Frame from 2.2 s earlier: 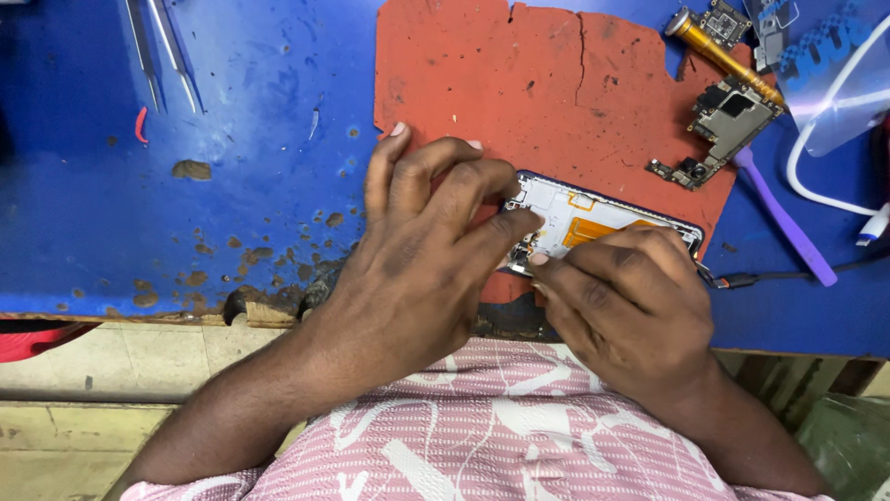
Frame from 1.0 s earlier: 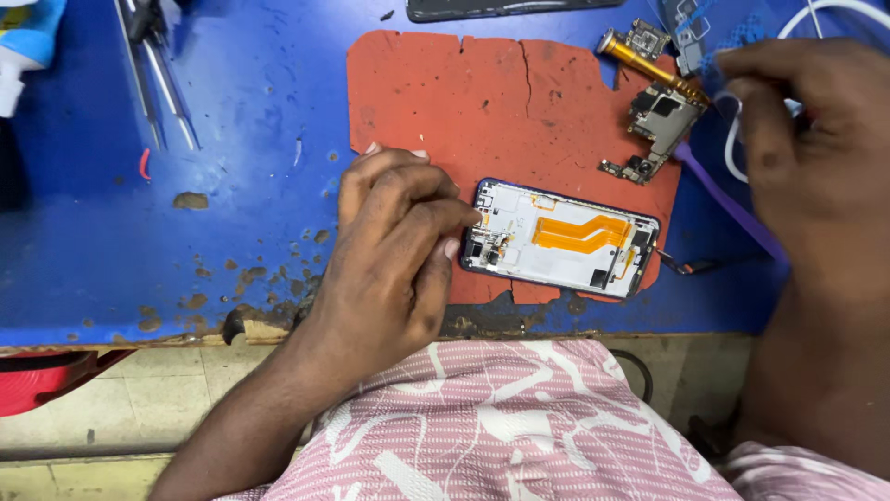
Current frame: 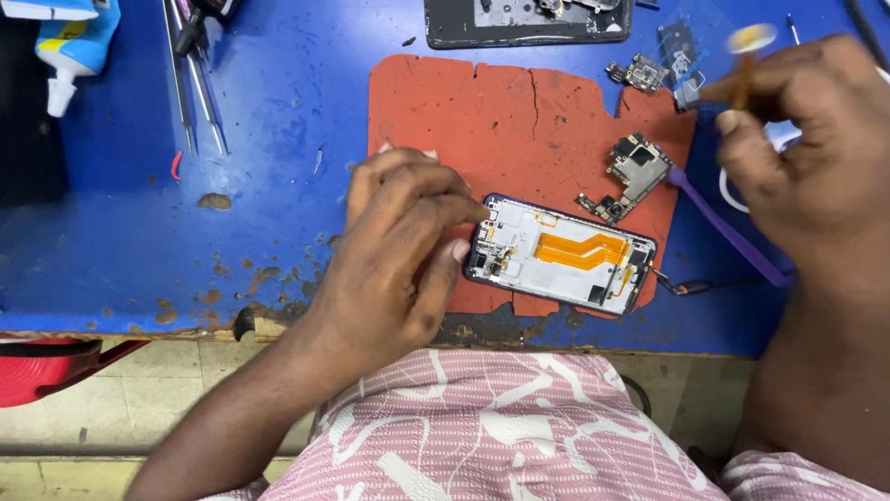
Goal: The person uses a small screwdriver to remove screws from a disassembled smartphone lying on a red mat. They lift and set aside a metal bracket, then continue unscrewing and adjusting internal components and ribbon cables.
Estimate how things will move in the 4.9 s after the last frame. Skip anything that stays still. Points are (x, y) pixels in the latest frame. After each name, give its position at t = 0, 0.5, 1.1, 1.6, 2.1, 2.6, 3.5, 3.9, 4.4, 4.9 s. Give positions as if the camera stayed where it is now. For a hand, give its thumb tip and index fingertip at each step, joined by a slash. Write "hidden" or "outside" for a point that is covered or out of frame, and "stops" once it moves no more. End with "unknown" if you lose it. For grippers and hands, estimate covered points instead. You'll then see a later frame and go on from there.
gold precision screwdriver: (744, 77) (866, 97) outside (708, 19) (687, 91) (674, 114) (651, 143) (689, 144) (610, 229) (581, 249)
left hand: (460, 241)/(474, 216) (465, 136)/(496, 92) (486, 132)/(498, 105) (494, 131)/(507, 101) (534, 166)/(538, 119) (527, 159)/(524, 140) (525, 165)/(517, 149) (469, 244)/(506, 126) (472, 286)/(500, 176) (482, 285)/(510, 166)
right hand: (717, 113)/(728, 100) (789, 113)/(828, 91) (728, 29)/outside (684, 40)/(752, 10) (658, 108)/(774, 35) (644, 137)/(760, 79) (621, 161)/(723, 123) (661, 153)/(768, 121) (590, 235)/(657, 220) (557, 257)/(608, 251)

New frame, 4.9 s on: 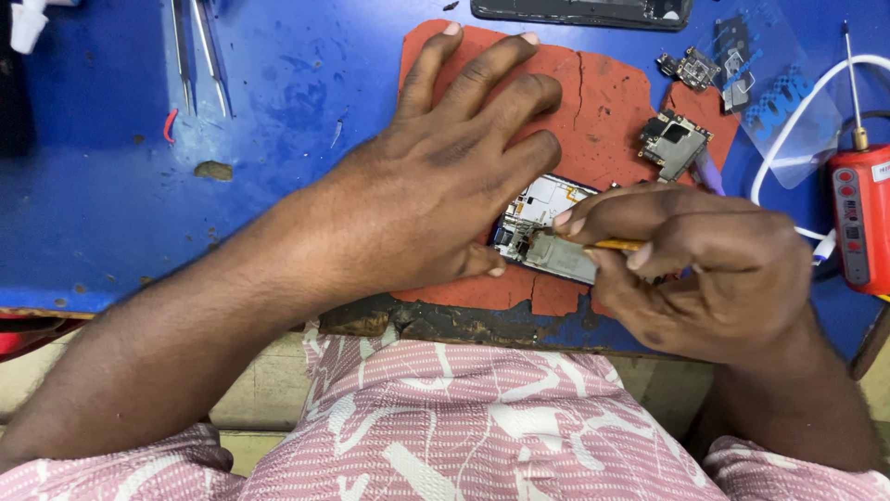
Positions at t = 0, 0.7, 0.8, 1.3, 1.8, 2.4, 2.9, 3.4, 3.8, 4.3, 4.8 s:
gold precision screwdriver: (615, 244) (581, 248) (582, 248) (573, 245) (554, 240) (556, 244) (548, 242) (546, 240) (546, 238) hidden hidden
opened smartphone frame with orange ribbon cable: (570, 239) (526, 215) stops
left hand: (499, 275)/(545, 154) (459, 248)/(463, 238) (455, 240)/(458, 230) (460, 240)/(461, 235) (474, 248)/(480, 227) (477, 262)/(498, 231) (476, 263)/(495, 228) (456, 240)/(482, 216) (461, 246)/(482, 217) (461, 249)/(486, 218) (472, 253)/(493, 215)
right hand: (589, 250)/(652, 247) (560, 259)/(614, 273) (554, 253)/(611, 268) (554, 256)/(595, 263) (547, 263)/(586, 259) (545, 262)/(585, 260) (535, 260)/(576, 233) (533, 255)/(578, 236) (532, 258)/(582, 231) (541, 275)/(560, 242) (533, 281)/(546, 256)

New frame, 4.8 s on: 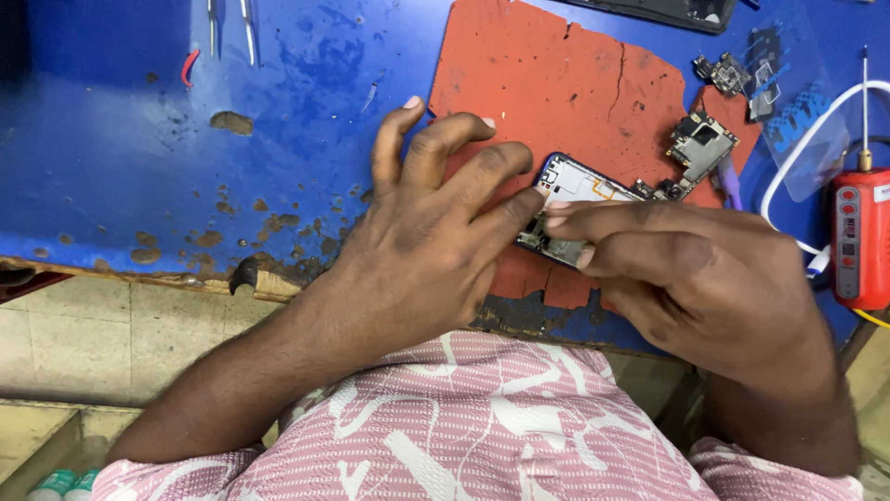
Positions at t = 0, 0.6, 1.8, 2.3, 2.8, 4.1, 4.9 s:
gold precision screwdriver: hidden (603, 228) hidden hidden hidden (602, 220) (571, 226)
left hand: (500, 239)/(529, 200) (465, 224)/(514, 175) (471, 219)/(518, 173) (465, 227)/(514, 176) (470, 227)/(517, 178) (497, 236)/(525, 216) (481, 269)/(508, 245)
right hand: (576, 278)/(598, 254) (579, 234)/(606, 224) (570, 261)/(587, 242) (580, 283)/(589, 255) (565, 256)/(570, 216) (596, 228)/(591, 195) (554, 227)/(552, 199)

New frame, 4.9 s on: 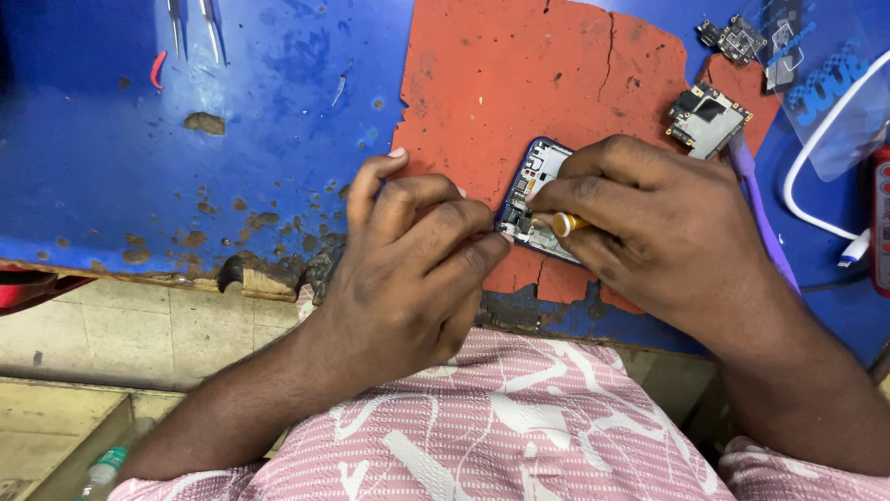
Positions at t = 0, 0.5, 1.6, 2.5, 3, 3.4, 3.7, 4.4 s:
gold precision screwdriver: (563, 224) (558, 219) (551, 221) (566, 267) (563, 270) (566, 268) (594, 248) (574, 261)
left hand: (472, 270)/(498, 245) (477, 281)/(513, 242) (491, 262)/(509, 237) (491, 261)/(495, 244) (493, 285)/(516, 253) (511, 279)/(512, 251) (512, 277)/(513, 252) (483, 273)/(515, 237)
right hand: (546, 225)/(543, 197) (550, 225)/(544, 196) (549, 221)/(546, 197) (565, 246)/(542, 224) (567, 251)/(533, 219) (564, 256)/(536, 216) (580, 231)/(556, 196) (569, 267)/(550, 218)

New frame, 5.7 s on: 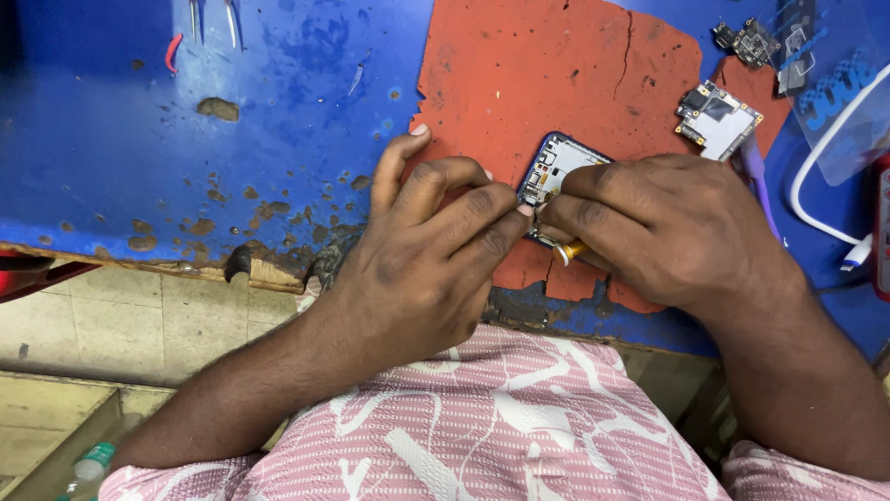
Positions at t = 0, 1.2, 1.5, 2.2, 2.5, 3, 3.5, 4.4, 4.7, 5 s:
gold precision screwdriver: (567, 250) (565, 249) (562, 255) (642, 224) (782, 213) (804, 188) (882, 37) (668, 85) (722, 86) (720, 134)
left hand: (487, 254)/(518, 215) (491, 258)/(521, 218) (492, 256)/(523, 219) (495, 247)/(528, 220) (492, 255)/(532, 226) (515, 257)/(525, 221) (517, 266)/(538, 225) (509, 266)/(529, 221) stops
right hand: (565, 243)/(555, 203) (573, 245)/(565, 201) (557, 230)/(558, 207) (598, 193)/(640, 176) (679, 189)/(689, 163) (803, 192)/(745, 158) outside/(868, 71) (648, 87)/(740, 65) (697, 100)/(775, 70) (697, 141)/(775, 114)

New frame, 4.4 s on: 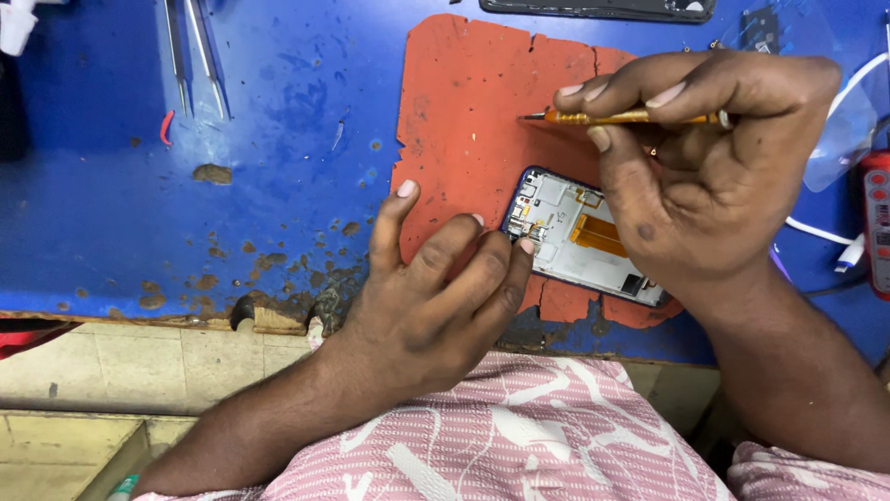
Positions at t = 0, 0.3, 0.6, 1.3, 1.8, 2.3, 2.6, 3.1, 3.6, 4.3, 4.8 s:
gold precision screwdriver: (629, 117) (683, 113) (689, 156) (628, 172) hidden hidden hidden hidden (640, 52) (633, 222) (618, 242)
left hand: (503, 291)/(519, 247) (503, 290)/(517, 248) (504, 286)/(519, 246) (505, 288)/(520, 248) (507, 291)/(516, 250) (501, 288)/(511, 251) (498, 287)/(506, 253) (502, 283)/(508, 260) (497, 282)/(521, 242) (511, 274)/(498, 234) (505, 255)/(494, 244)
right hand: (614, 118)/(687, 97) (663, 126)/(728, 97) (668, 163)/(736, 135) (620, 182)/(677, 124) (571, 279)/(603, 285) (560, 278)/(564, 263) (550, 273)/(586, 255) (538, 261)/(544, 232) (603, 82)/outside (606, 228)/(695, 187) (588, 245)/(669, 223)

